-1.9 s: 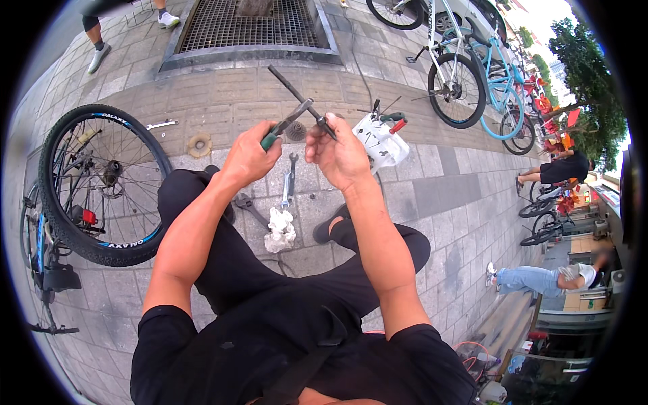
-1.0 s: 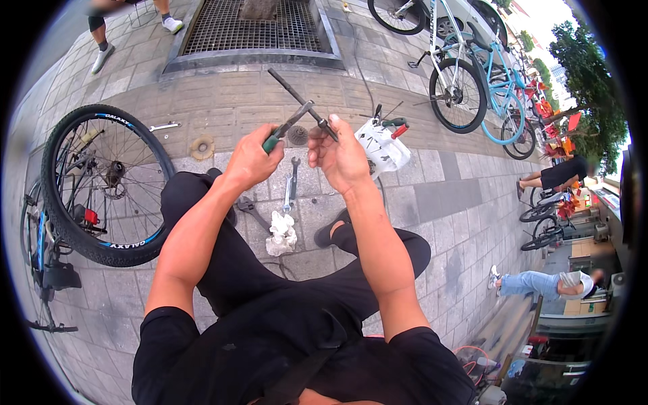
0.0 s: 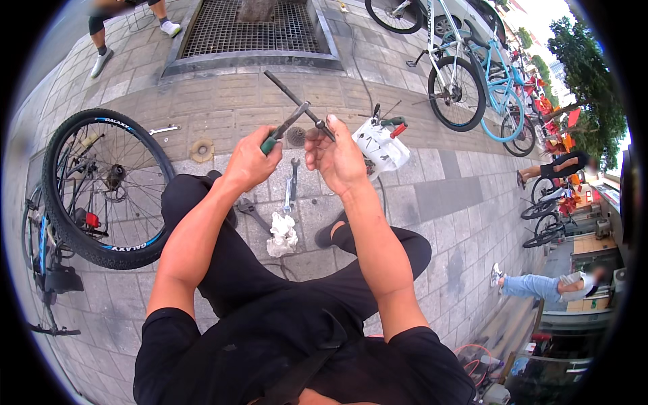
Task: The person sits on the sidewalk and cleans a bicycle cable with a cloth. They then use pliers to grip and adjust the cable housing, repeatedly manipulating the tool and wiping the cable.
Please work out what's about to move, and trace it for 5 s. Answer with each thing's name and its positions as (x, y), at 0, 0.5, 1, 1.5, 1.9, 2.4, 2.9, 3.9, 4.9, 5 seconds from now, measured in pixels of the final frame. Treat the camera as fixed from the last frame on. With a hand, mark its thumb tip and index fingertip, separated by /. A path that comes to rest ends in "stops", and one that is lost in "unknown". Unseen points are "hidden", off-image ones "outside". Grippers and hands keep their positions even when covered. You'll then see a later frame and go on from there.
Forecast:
left hand: (278, 146)/(276, 133) (277, 145)/(275, 132) (279, 145)/(275, 133) (278, 145)/(276, 131) (280, 145)/(277, 134) (283, 146)/(281, 134) (289, 142)/(288, 128) (293, 134)/(290, 128) stops
right hand: (324, 125)/(313, 128) (327, 122)/(313, 128) (326, 122)/(315, 132) (330, 122)/(316, 132) (327, 121)/(320, 126) (332, 124)/(331, 120) (334, 124)/(334, 121) (336, 110)/(326, 123) stops

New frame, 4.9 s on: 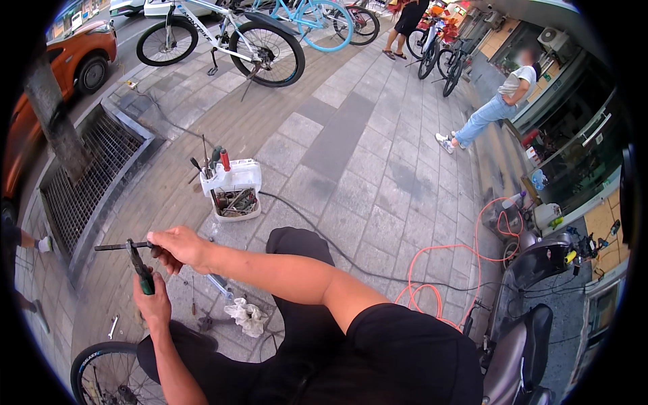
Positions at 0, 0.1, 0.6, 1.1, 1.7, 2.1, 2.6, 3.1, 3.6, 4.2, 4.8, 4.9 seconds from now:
green-handled pliers: (140, 267) (141, 266) (134, 266) (136, 267) (136, 267) (136, 267) (136, 267) (135, 268) (141, 272) (145, 277) (153, 270) (152, 270)
dark threaded axle rod with nut: (128, 246) (130, 243) (125, 246) (128, 246) (128, 246) (127, 246) (127, 246) (127, 248) (131, 250) (135, 257) (145, 247) (144, 247)
left hand: (154, 274)/(149, 270) (155, 275)/(150, 271) (152, 276)/(146, 271) (153, 276)/(148, 272) (153, 276)/(147, 271) (152, 275)/(147, 271) (153, 276)/(148, 272) (154, 274)/(148, 270) (159, 279)/(155, 275) (157, 284)/(153, 281) (163, 286)/(159, 283) (163, 286)/(159, 282)
right hand: (151, 236)/(158, 253) (151, 241)/(156, 249) (148, 235)/(158, 253) (150, 250)/(155, 237) (150, 247)/(156, 247) (149, 239)/(159, 255) (150, 242)/(157, 252) (149, 245)/(156, 257) (153, 255)/(160, 249) (161, 262)/(172, 272) (174, 265)/(178, 257) (173, 265)/(177, 256)

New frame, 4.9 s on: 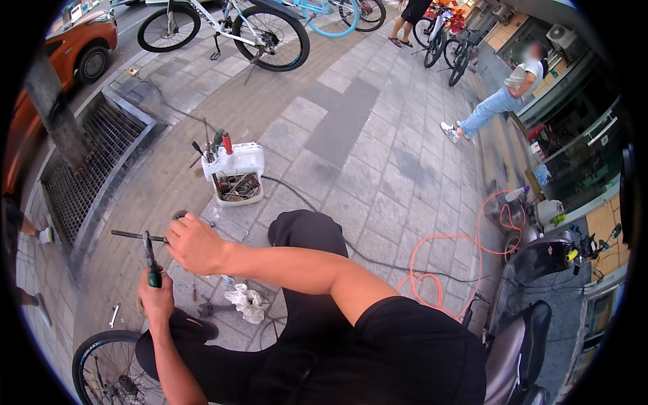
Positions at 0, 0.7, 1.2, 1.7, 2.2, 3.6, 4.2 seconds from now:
green-handled pliers: (151, 260) (129, 288) (125, 285) (136, 275) (149, 271) (157, 273) (148, 269)
dark threaded axle rod with nut: (143, 237) (124, 256) (113, 267) (124, 249) (134, 242) (143, 251) (128, 249)
white cloth rag: (247, 302) (247, 302) (254, 318) (210, 286) (181, 245) (160, 260) (144, 242)
left hand: (163, 276)/(159, 272) (143, 284)/(139, 282) (146, 287)/(143, 286) (151, 285)/(146, 282) (158, 287)/(150, 280) (166, 295)/(158, 285) (159, 289)/(151, 281)
right hand: (172, 254)/(176, 246) (227, 286)/(219, 269) (253, 315)/(257, 312) (212, 267)/(212, 276) (177, 224)/(168, 231) (174, 274)/(181, 260) (158, 269)/(163, 256)

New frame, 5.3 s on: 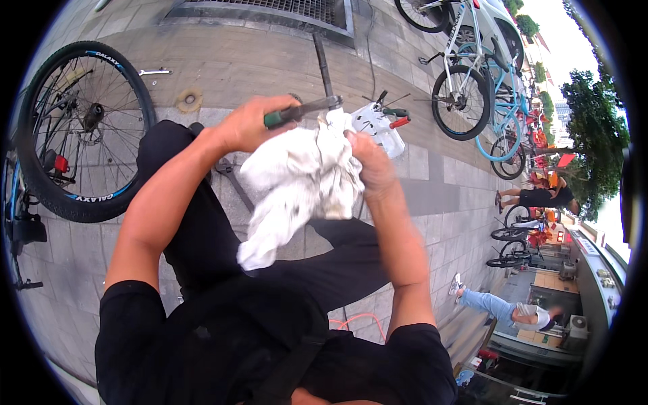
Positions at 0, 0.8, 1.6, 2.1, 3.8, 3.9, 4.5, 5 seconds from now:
green-handled pliers: (299, 111) (297, 99) (287, 93) (283, 84) (224, 45) (225, 44) (232, 51) (256, 68)
dark threaded axle rod with nut: (326, 81) (326, 77) (311, 70) (308, 66) (236, 17) (236, 17) (238, 41) (272, 45)
white cloth rag: (302, 177) (313, 145) (354, 119) (346, 112) (269, 228) stops
dark open-end wrench: (278, 146) (278, 146) (278, 146) (278, 146) (278, 146) (278, 146) (279, 141) (295, 131)
left hand: (293, 129)/(296, 113) (285, 118)/(288, 109) (274, 109)/(274, 100) (274, 108)/(273, 100) (241, 82)/(238, 75) (242, 82)/(239, 75) (260, 91)/(250, 78) (269, 101)/(262, 91)
right hand: (347, 133)/(320, 138) (340, 115)/(320, 124) (358, 124)/(355, 116) (362, 114)/(350, 121) (265, 197)/(270, 201) (266, 193)/(271, 197) (270, 165)/(280, 166) (286, 150)/(284, 156)

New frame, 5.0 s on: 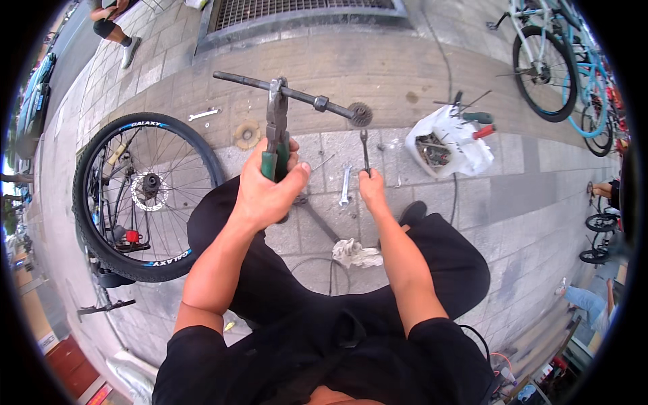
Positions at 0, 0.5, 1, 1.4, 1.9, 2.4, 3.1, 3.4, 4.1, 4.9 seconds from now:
green-handled pliers: (276, 130) (304, 135) (316, 144) (316, 145) (337, 193) (341, 193) (329, 153) (324, 139) (322, 134) (353, 188)
dark threaded axle rod with nut: (286, 92) (317, 94) (324, 103) (323, 105) (355, 166) (363, 171) (354, 133) (337, 118) (339, 99) (379, 165)
dark open-end wrench: (366, 155) (389, 182) (367, 206) (343, 206) (417, 242) (423, 245) (401, 228) (389, 220) (416, 197) (439, 178)
left hand: (304, 169)/(295, 154) (322, 172)/(316, 156) (342, 191)/(339, 175) (342, 192)/(342, 176) (335, 228)/(335, 218) (334, 226)/(336, 220) (336, 199)/(337, 193) (330, 173)/(330, 165) (321, 160)/(316, 147) (344, 221)/(345, 209)
right hand: (362, 172)/(362, 177) (389, 209)/(382, 202) (365, 225)/(369, 209) (341, 225)/(340, 212) (410, 240)/(416, 225) (422, 243)/(431, 229) (366, 242)/(368, 232) (342, 244)/(359, 224) (341, 235)/(366, 200) (479, 156)/(477, 149)

